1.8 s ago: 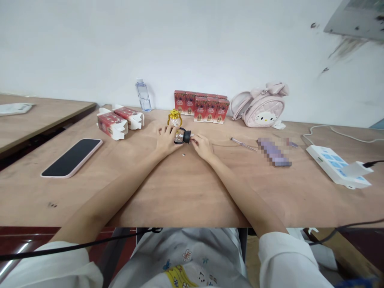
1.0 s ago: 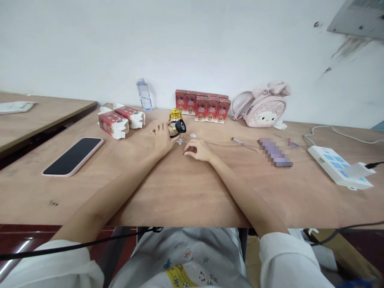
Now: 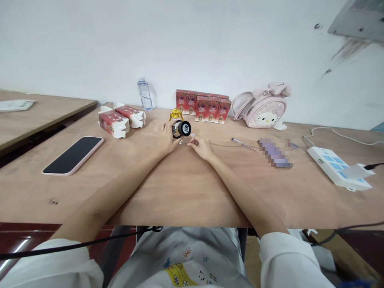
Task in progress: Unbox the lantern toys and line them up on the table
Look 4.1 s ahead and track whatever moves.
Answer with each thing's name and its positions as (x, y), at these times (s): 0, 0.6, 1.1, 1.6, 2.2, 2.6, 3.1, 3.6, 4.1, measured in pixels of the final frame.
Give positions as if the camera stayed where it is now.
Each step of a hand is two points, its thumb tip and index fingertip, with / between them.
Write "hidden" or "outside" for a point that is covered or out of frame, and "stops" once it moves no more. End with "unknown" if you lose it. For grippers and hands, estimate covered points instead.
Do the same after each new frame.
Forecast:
black toy lantern: (181, 129) (182, 129) (183, 130) (184, 131) (185, 132) (187, 137) (199, 118) (187, 118) (187, 118)
left hand: (183, 135)/(177, 121) (183, 137)/(177, 122) (183, 137)/(178, 122) (183, 137)/(178, 123) (182, 138)/(179, 124) (189, 142)/(186, 129) (182, 137)/(181, 128) (182, 139)/(184, 134) (182, 141)/(185, 140)
right hand: (188, 145)/(189, 145) (191, 142)/(198, 136) (193, 140)/(195, 134) (194, 140)/(195, 137) (193, 142)/(195, 132) (190, 143)/(186, 131) (194, 124)/(199, 119) (200, 128)/(200, 119) (202, 125)/(203, 109)

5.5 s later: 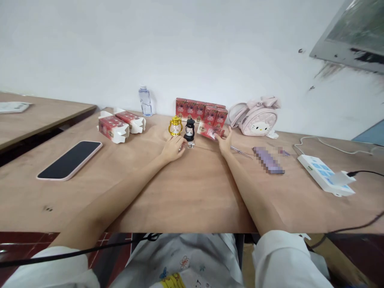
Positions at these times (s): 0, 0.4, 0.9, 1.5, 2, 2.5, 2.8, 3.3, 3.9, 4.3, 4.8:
red lantern box: (209, 130) (212, 132) (199, 143) (198, 146) (194, 146) (194, 139) stops
left hand: (183, 147)/(186, 145) (191, 145)/(189, 136) (190, 140)/(185, 140) (190, 142)/(185, 143) (186, 136)/(184, 140) (186, 137)/(179, 139) (186, 138)/(180, 139) (186, 138)/(181, 139) (184, 136)/(180, 140) stops
right hand: (216, 133)/(227, 126) (223, 135)/(220, 134) (213, 147)/(209, 137) (209, 154)/(203, 142) (199, 161)/(197, 144) (208, 147)/(205, 139) (207, 148)/(205, 139) (207, 150)/(207, 141) (208, 150)/(208, 144) (206, 148)/(206, 143) (207, 148)/(206, 142)

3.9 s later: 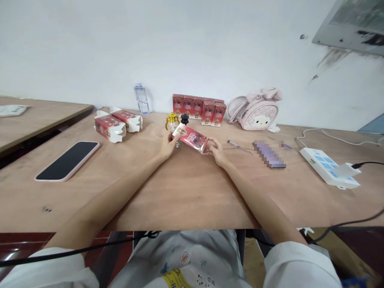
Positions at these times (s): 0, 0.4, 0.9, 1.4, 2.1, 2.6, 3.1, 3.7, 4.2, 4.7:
red lantern box: (192, 138) (192, 138) (192, 138) (187, 137) (182, 133) (181, 137) (181, 136) (183, 136) (192, 138) (186, 132)
left hand: (181, 133)/(177, 137) (180, 133)/(177, 137) (180, 133)/(177, 137) (174, 129)/(171, 136) (169, 128)/(167, 135) (172, 128)/(169, 130) (172, 127)/(169, 131) (173, 127)/(171, 132) (178, 132)/(174, 134) (172, 128)/(168, 132)
right hand: (206, 147)/(206, 140) (204, 144)/(204, 140) (204, 144)/(204, 138) (206, 146)/(205, 137) (205, 144)/(206, 137) (201, 145)/(204, 134) (198, 149)/(195, 151) (197, 148)/(196, 144) (204, 145)/(203, 146) (218, 137)/(216, 139)

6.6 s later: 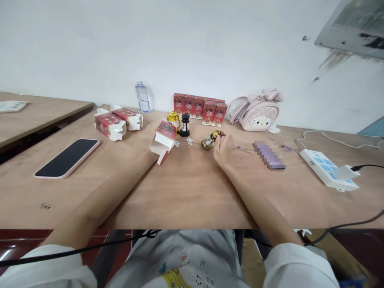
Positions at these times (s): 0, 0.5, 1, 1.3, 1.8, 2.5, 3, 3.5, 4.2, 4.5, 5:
red lantern box: hidden hidden (175, 139) (185, 140) (193, 140) (195, 139) (196, 139) (198, 140) (200, 140) (202, 139) (204, 139)
right hand: (219, 137)/(219, 133) (212, 141)/(213, 134) (186, 160)/(190, 141) (186, 160)/(198, 137) (190, 150)/(192, 141) (193, 149)/(192, 144) (198, 145)/(198, 140) (201, 142)/(202, 141) (202, 142)/(204, 140) (204, 142)/(207, 137) (207, 141)/(208, 137)

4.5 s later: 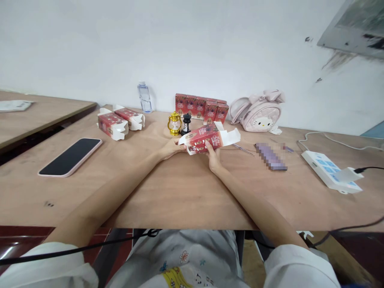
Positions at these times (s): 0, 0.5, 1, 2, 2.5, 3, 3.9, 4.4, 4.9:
red lantern box: (203, 139) (206, 139) (205, 138) (193, 135) (126, 85) (114, 115) (117, 113) stops
bronze toy lantern: (209, 133) (209, 133) (209, 133) (209, 133) (209, 133) (209, 133) (208, 138) (209, 139) (199, 144)
left hand: (188, 147)/(191, 142) (189, 143)/(190, 138) (185, 136)/(183, 142) (180, 136)/(181, 132) (115, 104)/(135, 112) (114, 115)/(133, 119) (185, 143)/(183, 143) (189, 152)/(190, 149) (196, 157)/(194, 145)
right hand: (206, 142)/(208, 138) (208, 141)/(210, 137) (205, 143)/(208, 138) (197, 148)/(196, 144) (191, 152)/(187, 148) (192, 151)/(190, 149) (201, 146)/(216, 132) (201, 146)/(210, 135) (201, 143)/(198, 141)

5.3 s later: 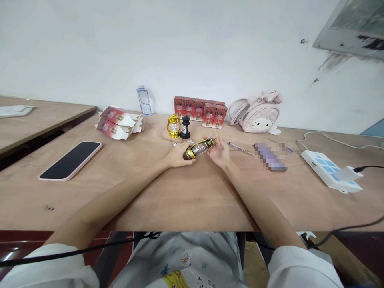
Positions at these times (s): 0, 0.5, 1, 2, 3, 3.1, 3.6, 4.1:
bronze toy lantern: (199, 148) (197, 147) (190, 143) (189, 145) (189, 143) (189, 143) (188, 142) (182, 135)
left hand: (194, 161)/(194, 148) (192, 150)/(189, 146) (184, 140)/(181, 141) (187, 147)/(185, 141) (188, 148)/(183, 140) (188, 148)/(183, 141) (184, 144)/(181, 139) (179, 137)/(175, 134)
right hand: (219, 133)/(206, 140) (215, 140)/(215, 143) (208, 142)/(207, 147) (206, 143)/(204, 151) (211, 140)/(207, 147) (209, 141)/(206, 147) (206, 142)/(202, 146) (203, 144)/(202, 147)

